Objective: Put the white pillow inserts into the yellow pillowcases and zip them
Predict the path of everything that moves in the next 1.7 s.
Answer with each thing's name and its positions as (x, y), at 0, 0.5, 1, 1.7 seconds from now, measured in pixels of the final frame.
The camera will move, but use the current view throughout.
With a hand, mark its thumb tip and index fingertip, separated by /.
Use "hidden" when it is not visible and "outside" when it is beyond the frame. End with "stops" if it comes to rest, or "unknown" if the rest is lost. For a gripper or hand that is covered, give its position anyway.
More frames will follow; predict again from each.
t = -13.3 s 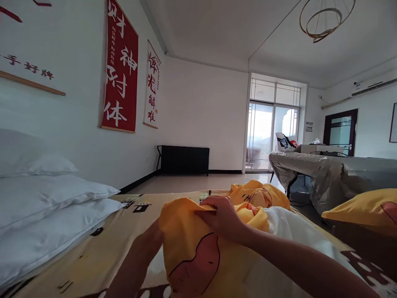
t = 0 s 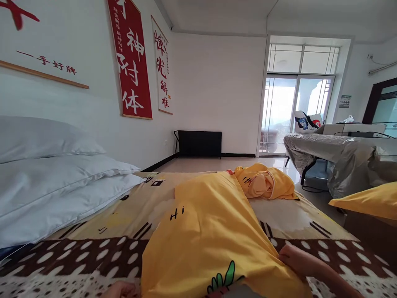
yellow cartoon-print pillowcase: (211, 232) (209, 226) (209, 216) (203, 202)
right hand: (283, 263)/(293, 269) (244, 206)/(244, 212) (231, 192)/(233, 186) (229, 188)/(229, 185)

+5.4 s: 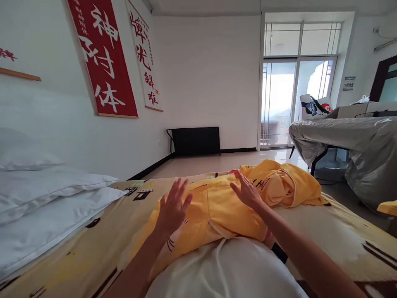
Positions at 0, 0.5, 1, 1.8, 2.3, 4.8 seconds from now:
yellow cartoon-print pillowcase: (205, 211) (197, 215) stops
white pillow insert with navy strip: (226, 272) (226, 272) (215, 290) (208, 273) (201, 274) outside
right hand: (233, 185)/(237, 174) (301, 271)/(279, 238) (319, 288)/(302, 287) (253, 289)/outside outside/(237, 297) unknown

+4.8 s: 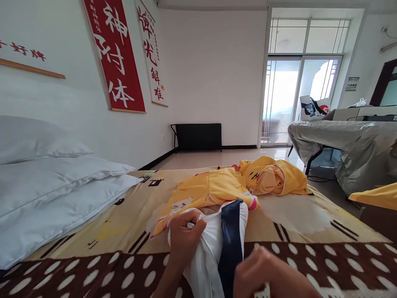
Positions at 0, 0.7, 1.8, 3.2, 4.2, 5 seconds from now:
white pillow insert with navy strip: (211, 248) (216, 246) (217, 243) (223, 256) (226, 239) (230, 245)
left hand: (201, 217)/(189, 230) (204, 220)/(193, 235) (256, 250)/(247, 255) (238, 228)/(234, 233) (261, 269)/(242, 268) (247, 229)/(237, 238)

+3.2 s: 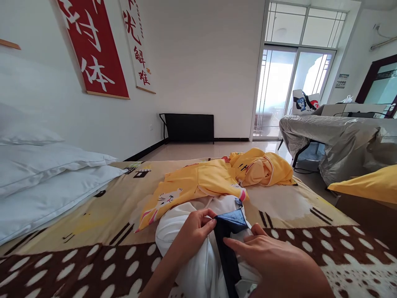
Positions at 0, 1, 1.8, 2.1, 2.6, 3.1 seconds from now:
white pillow insert with navy strip: (205, 247) (208, 231) (211, 237) (208, 229) (192, 234) (191, 235)
left hand: (221, 220)/(217, 224) (241, 257)/(224, 257) (229, 221)/(220, 229) (231, 224)/(219, 238) (192, 203)/(182, 231) (214, 224)/(200, 235)
right hand: outside/(227, 246) (253, 230)/(248, 237) (264, 243)/(258, 245) (252, 232)/(247, 230) (197, 242)/(203, 234) (200, 237)/(200, 236)

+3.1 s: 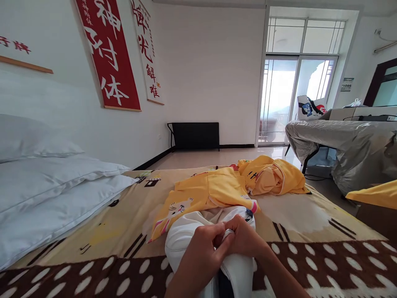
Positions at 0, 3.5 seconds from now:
white pillow insert with navy strip: (210, 248) (202, 259)
left hand: (233, 237)/(220, 249) (213, 241)/(214, 271)

